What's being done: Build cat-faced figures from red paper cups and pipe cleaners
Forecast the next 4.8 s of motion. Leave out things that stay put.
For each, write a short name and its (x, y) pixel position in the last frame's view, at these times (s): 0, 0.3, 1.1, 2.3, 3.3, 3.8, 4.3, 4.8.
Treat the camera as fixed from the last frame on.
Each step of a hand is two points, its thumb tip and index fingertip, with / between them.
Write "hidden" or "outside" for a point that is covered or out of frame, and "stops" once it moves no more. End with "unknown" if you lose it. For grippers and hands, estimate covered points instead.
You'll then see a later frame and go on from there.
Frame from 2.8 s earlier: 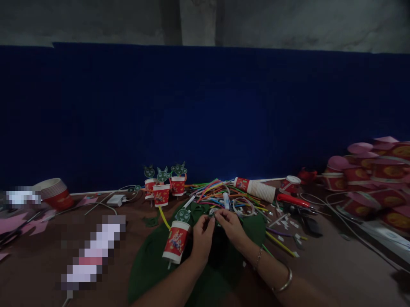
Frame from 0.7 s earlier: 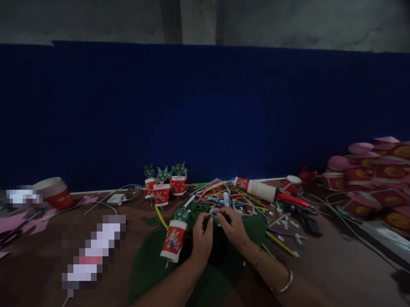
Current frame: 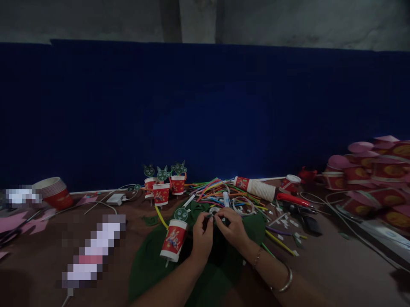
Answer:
small white glue bottle: (226, 200) (226, 200) (226, 200) (228, 198) (226, 216) (228, 206) (229, 207) (231, 209)
small green ear cutout: (213, 215) (214, 215) (215, 217) (209, 215) (210, 215) (211, 215) (215, 214) (211, 198)
left hand: (212, 218)/(213, 217) (213, 218)/(214, 217) (216, 220)/(216, 221) (210, 216)/(210, 218) (211, 215)/(210, 218) (212, 216)/(211, 219) (216, 218)/(218, 221) (197, 192)/(198, 185)
right hand: (217, 217)/(215, 219) (220, 214)/(218, 217) (220, 217)/(218, 217) (229, 208)/(226, 203) (223, 219)/(223, 213) (227, 209)/(226, 204) (218, 210)/(217, 213) (211, 197)/(212, 199)

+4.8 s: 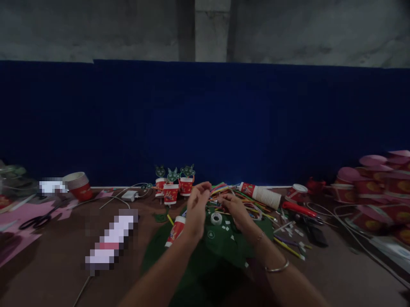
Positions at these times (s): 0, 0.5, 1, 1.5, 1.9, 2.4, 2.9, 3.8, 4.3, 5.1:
red paper cup cat figure with yellow arms: (177, 230) (182, 235) (190, 236) (193, 235) (193, 236) (197, 239) (197, 241) (183, 244) (180, 242) (182, 247)
small green ear cutout: (218, 200) (205, 204) (206, 201) (204, 202) (203, 203) (204, 207) (204, 206) hidden hidden hidden
left hand: (205, 191)/(207, 186) (187, 213)/(185, 213) (198, 213)/(199, 214) (198, 212)/(199, 214) (198, 212)/(199, 214) (200, 213)/(201, 215) (198, 210)/(201, 204) (188, 217)/(189, 210) (189, 218)/(190, 208) (190, 216)/(194, 206)
right hand: (218, 198)/(218, 200) (205, 204)/(207, 205) (208, 200)/(209, 202) (207, 201)/(208, 202) (206, 201)/(207, 202) (207, 210)/(205, 200) (206, 207)/(204, 198) (218, 232)/(213, 231) (219, 224)/(214, 225) (213, 228)/(211, 228)

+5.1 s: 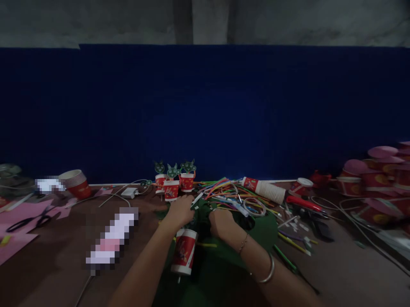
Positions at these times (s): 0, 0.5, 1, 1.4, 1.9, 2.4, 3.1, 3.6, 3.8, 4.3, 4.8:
small white glue bottle: (240, 208) (240, 208) (240, 208) (222, 196) (220, 196) (218, 197) (218, 196) (218, 196) (223, 192) (240, 207) hidden
small green ear cutout: hidden (210, 205) (209, 206) (203, 201) (212, 196) (211, 197) (212, 197) (213, 197) (203, 187) (200, 191) (209, 193)
left hand: (192, 213)/(195, 203) (203, 214)/(211, 212) (207, 208)/(210, 206) (201, 197)/(201, 198) (209, 203)/(216, 190) (212, 201)/(214, 196) (210, 199)/(213, 198) (213, 199)/(216, 199) (204, 188)/(204, 190) (200, 187)/(208, 189) (204, 188)/(211, 190)
right hand: (215, 225)/(214, 225) (219, 208)/(218, 209) unknown

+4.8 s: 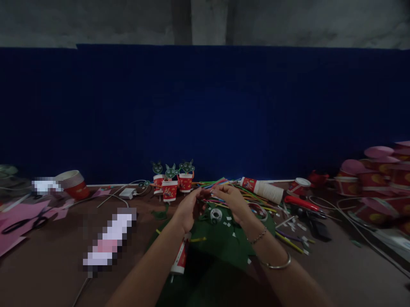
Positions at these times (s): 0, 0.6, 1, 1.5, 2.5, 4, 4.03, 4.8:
small green ear cutout: (207, 194) (204, 185) (201, 191) (205, 194) (208, 202) (208, 200) (208, 200) (209, 197)
left hand: (202, 188)/(210, 191) (199, 185)/(206, 184) (198, 182)/(210, 187) (206, 194)/(205, 195) (207, 204)/(206, 206) (207, 201)/(205, 205) (206, 200)/(204, 204) (206, 196)/(207, 201)
right hand: (212, 191)/(214, 193) (215, 190)/(215, 194) (205, 203)/(205, 189) (209, 199)/(210, 188) (211, 208)/(210, 211) (210, 205)/(210, 204) (209, 205)/(210, 200) (212, 198)/(210, 202)

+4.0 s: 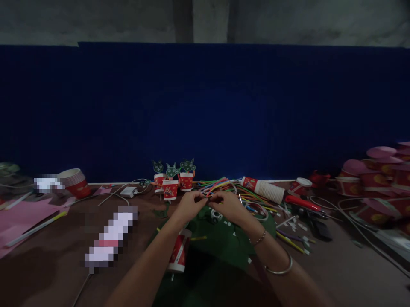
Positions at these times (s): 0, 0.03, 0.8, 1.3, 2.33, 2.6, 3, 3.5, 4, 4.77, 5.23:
red paper cup cat figure with yellow arms: (179, 251) (179, 251) (179, 251) (179, 251) (179, 251) (179, 251) (179, 251) (179, 251) (179, 251) (182, 249) (198, 245)
small white glue bottle: hidden hidden hidden hidden (234, 203) (233, 203) (217, 205) (224, 203) (240, 209) stops
small green ear cutout: (209, 199) (208, 199) (209, 195) (210, 195) (203, 194) (203, 194) (203, 196) (192, 195) (203, 201) stops
left hand: (207, 200)/(205, 204) (206, 198)/(205, 203) (207, 195)/(207, 200) (208, 195)/(209, 199) (203, 194)/(203, 196) (202, 195)/(203, 198) (202, 196)/(203, 199) (191, 196)/(193, 199) (201, 203)/(205, 198) (186, 218)/(196, 202) (198, 210)/(199, 191)
right hand: (210, 204)/(211, 203) (210, 203)/(210, 199) (213, 197)/(211, 201) (212, 197)/(211, 203) (238, 203)/(238, 201) (240, 204)/(239, 198) (218, 208)/(213, 202) (229, 204)/(227, 200) (204, 206)/(203, 206) (207, 207)/(208, 207) (208, 205)/(210, 203)

